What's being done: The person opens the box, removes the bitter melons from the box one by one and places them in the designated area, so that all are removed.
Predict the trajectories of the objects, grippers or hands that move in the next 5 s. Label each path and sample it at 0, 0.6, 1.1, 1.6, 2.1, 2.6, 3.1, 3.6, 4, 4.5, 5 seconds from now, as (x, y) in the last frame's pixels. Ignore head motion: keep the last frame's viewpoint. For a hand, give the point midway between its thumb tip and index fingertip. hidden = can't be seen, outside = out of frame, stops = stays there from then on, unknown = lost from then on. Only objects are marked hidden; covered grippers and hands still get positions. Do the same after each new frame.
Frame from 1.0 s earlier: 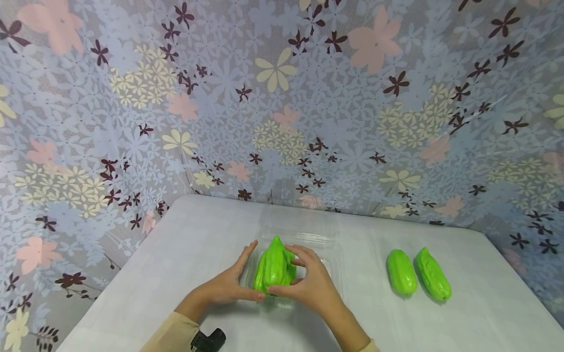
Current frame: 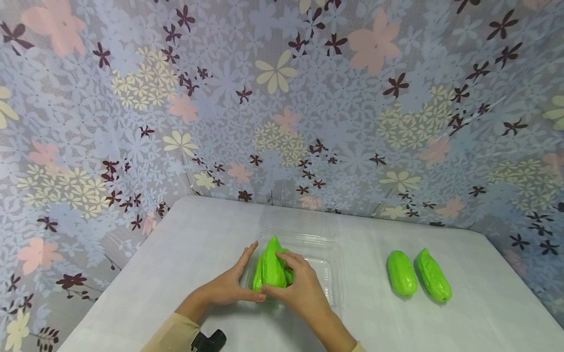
green bitter melon: (273, 264) (279, 259) (293, 250) (311, 243) (328, 240) (343, 241) (352, 245) (360, 251) (364, 256) (370, 262) (378, 263)
right hand: (276, 267) (283, 261) (298, 251) (316, 244) (332, 241) (348, 241) (357, 244) (365, 249) (370, 254) (376, 259) (385, 262)

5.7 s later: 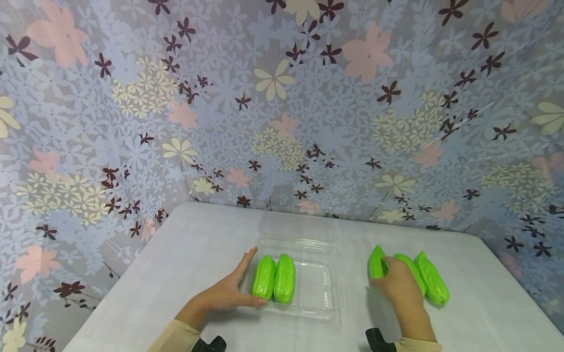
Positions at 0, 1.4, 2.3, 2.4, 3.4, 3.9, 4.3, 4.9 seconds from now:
right hand: (383, 268) (339, 246) (300, 267) (297, 268) (284, 274) (283, 275) (283, 274) (287, 268)

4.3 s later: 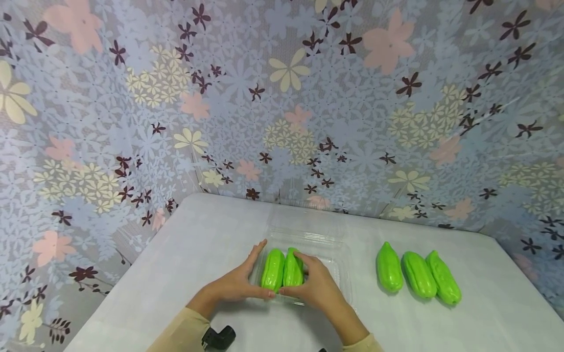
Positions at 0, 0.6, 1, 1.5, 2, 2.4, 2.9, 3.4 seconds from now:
green bitter melon: (293, 271) (298, 267) (312, 261) (330, 259) (342, 260) (352, 263) (371, 278) (396, 296)
right hand: (293, 268) (297, 263) (311, 257) (330, 255) (342, 257) (351, 258) (371, 273) (395, 288)

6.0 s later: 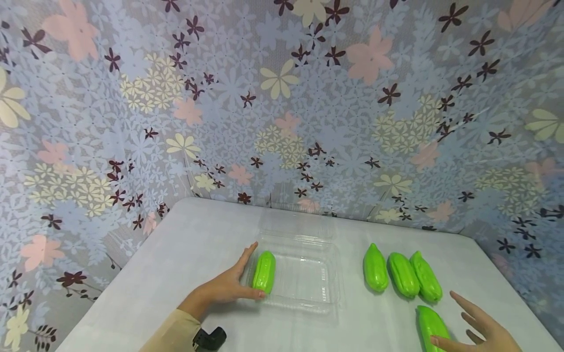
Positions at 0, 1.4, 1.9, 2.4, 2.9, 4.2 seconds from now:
right hand: (445, 305) (364, 273) (339, 270) (313, 269) (297, 267) (266, 263)

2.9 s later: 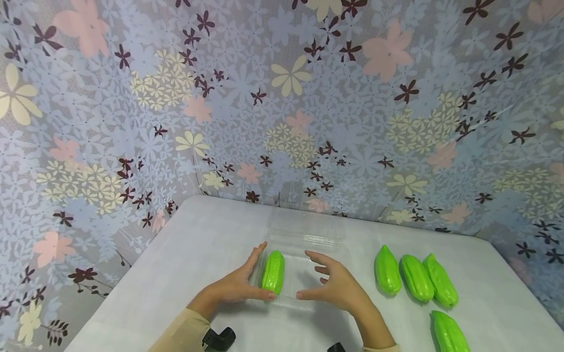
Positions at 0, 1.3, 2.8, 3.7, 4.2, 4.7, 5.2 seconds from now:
green bitter melon: (274, 273) (273, 271) (291, 265) (339, 279) (361, 294) (394, 317) (400, 331)
right hand: (307, 268) (275, 264) (294, 259) (342, 273) (364, 287) (395, 304) (404, 320)

